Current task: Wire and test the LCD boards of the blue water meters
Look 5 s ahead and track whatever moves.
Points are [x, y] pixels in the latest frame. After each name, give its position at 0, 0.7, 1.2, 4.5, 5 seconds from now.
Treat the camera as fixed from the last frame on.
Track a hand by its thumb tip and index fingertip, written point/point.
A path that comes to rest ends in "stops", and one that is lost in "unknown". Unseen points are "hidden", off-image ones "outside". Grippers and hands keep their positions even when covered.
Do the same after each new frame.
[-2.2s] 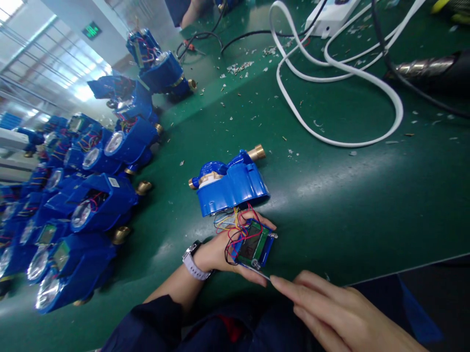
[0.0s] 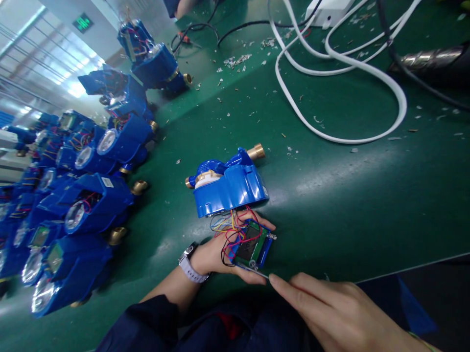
right hand: [315, 300]/[268, 281] [307, 300]/[265, 281] [283, 296]/[260, 280] unknown

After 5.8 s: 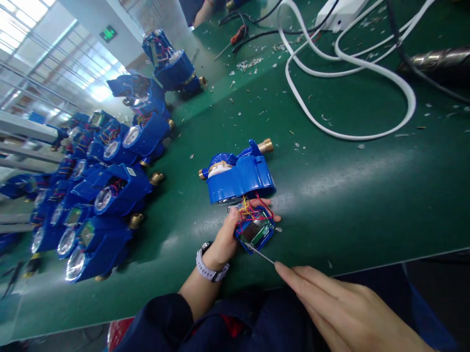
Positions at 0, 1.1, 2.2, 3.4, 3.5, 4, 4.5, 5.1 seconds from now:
thin metal tweezers: [272, 262] [268, 261] [267, 259] [260, 255] [257, 255] [256, 260] stops
left hand: [235, 204]/[268, 203] [235, 208]/[268, 206] [241, 209]/[267, 207] [233, 208]/[256, 204] stops
right hand: [331, 296]/[276, 273] [320, 297]/[271, 266] [298, 287]/[267, 265] [283, 281]/[258, 259] [283, 280]/[258, 258] [273, 281]/[252, 263] [278, 283]/[251, 252] [258, 270]/[238, 239]

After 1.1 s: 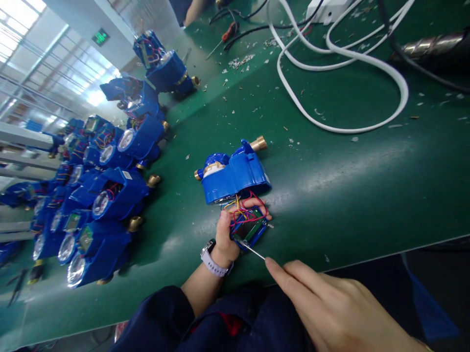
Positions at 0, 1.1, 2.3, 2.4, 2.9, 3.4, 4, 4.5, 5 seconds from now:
thin metal tweezers: [264, 258] [264, 256] [256, 252] [254, 252] [253, 257] [251, 254] [251, 257] [251, 259] [253, 262]
left hand: [229, 207]/[262, 204] [235, 207]/[261, 204] [227, 207]/[251, 201] stops
right hand: [315, 291]/[267, 263] [294, 283]/[263, 262] [280, 277]/[255, 256] [279, 276]/[255, 255] [270, 277]/[249, 261] [275, 279]/[247, 250] [256, 267]/[235, 237] [248, 268]/[236, 239] [256, 269]/[237, 245]

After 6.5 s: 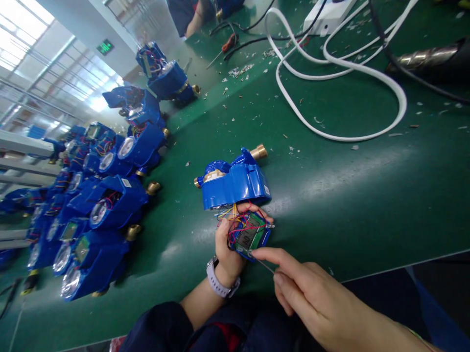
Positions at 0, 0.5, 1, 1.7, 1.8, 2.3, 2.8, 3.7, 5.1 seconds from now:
thin metal tweezers: [265, 266] [261, 261] [258, 267] [255, 266] [255, 265] [253, 264] [253, 262] [265, 267] [261, 273]
left hand: [227, 215]/[252, 209] [231, 217]/[256, 213] [226, 219]/[254, 215] [225, 216]/[249, 210] [225, 216]/[249, 210] [226, 215]/[250, 209] [233, 212]/[260, 213] [230, 215]/[258, 214] [223, 217]/[253, 215]
right hand: [278, 276]/[248, 256] [292, 283]/[249, 252] [297, 295]/[250, 263] [269, 281]/[238, 247] [263, 279]/[236, 247] [254, 269]/[233, 247] [251, 262]/[236, 246] [307, 296]/[268, 276] [296, 294]/[263, 277]

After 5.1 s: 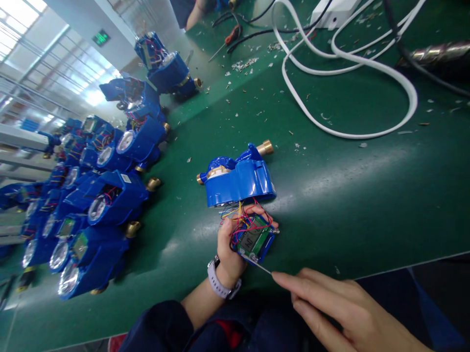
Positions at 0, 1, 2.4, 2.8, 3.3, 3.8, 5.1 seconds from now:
thin metal tweezers: [269, 273] [274, 277] [269, 266] [264, 264] [261, 267] [256, 264] [271, 277]
left hand: [230, 214]/[260, 213] [232, 215]/[266, 217] [238, 212]/[272, 216] [240, 214]/[270, 219] [239, 213]/[268, 216] [234, 213]/[259, 210] [232, 210]/[260, 210]
right hand: [306, 294]/[271, 276] [288, 290]/[266, 270] [296, 286]/[275, 265] [294, 282]/[261, 268] [288, 292]/[254, 267] [278, 289]/[249, 265] [280, 296]/[260, 269]

